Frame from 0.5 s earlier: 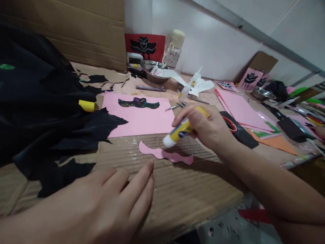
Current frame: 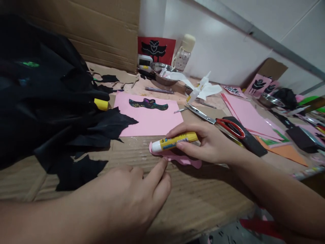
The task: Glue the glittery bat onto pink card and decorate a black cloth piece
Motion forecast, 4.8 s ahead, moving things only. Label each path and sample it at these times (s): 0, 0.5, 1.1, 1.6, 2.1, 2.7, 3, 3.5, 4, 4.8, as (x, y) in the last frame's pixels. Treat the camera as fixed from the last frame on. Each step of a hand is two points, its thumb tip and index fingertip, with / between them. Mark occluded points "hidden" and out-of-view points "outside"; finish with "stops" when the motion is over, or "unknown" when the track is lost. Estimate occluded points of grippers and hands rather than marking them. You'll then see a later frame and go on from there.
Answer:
yellow glue stick: (174, 142) (178, 128) (180, 130) (177, 135) (186, 132) (171, 136) (173, 144) (180, 136) (180, 139) (177, 144)
wavy pink paper strip: (174, 157) (174, 157) (177, 157) (179, 157) (176, 157) (174, 157) (174, 158) (176, 158) (170, 163) (171, 161)
left hand: (151, 201)/(168, 176) (147, 206)/(165, 179) (147, 198)/(163, 179) (152, 188)/(166, 173) (145, 198)/(157, 181) (142, 198)/(160, 180) (145, 199)/(160, 180) (140, 199)/(158, 180) (155, 187)/(155, 182) (146, 189)/(160, 176)
right hand: (175, 143)/(168, 139) (176, 136)/(164, 123) (187, 128)/(169, 128) (177, 139)/(170, 136) (179, 134)/(179, 128) (165, 138)/(166, 135) (166, 141)/(170, 144) (173, 133)/(174, 132) (174, 133)/(176, 135) (171, 139)/(173, 142)

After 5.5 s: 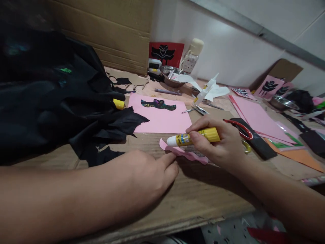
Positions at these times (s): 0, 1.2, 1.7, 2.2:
yellow glue stick: (192, 138) (199, 134) (200, 137) (184, 140)
wavy pink paper strip: (184, 153) (183, 154) (184, 149) (176, 149)
left hand: (155, 177)/(168, 168) (166, 167)/(164, 173) (162, 152)/(156, 157) (154, 142)/(153, 147)
right hand: (186, 134)/(187, 137) (197, 127)/(199, 133) (196, 131)/(197, 137) (177, 141)/(179, 141)

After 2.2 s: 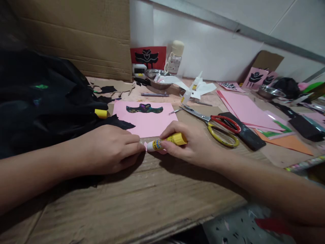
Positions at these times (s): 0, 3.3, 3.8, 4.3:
yellow glue stick: (166, 142) (178, 146) (191, 129) (165, 145)
right hand: (159, 144)/(162, 144) (173, 145)/(175, 151) (183, 132)/(183, 133) (158, 147)/(161, 146)

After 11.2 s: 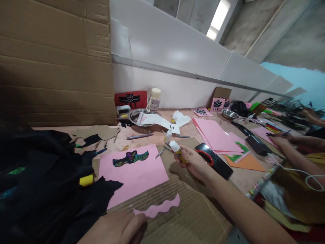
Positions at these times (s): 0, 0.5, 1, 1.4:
yellow glue stick: (178, 152) (179, 155) (178, 157) (176, 164)
yellow glue stick cap: (86, 180) (86, 180) (86, 172) (125, 173)
right hand: (179, 151)/(174, 151) (179, 150)/(175, 157) (179, 154)/(172, 161) (178, 163)/(169, 167)

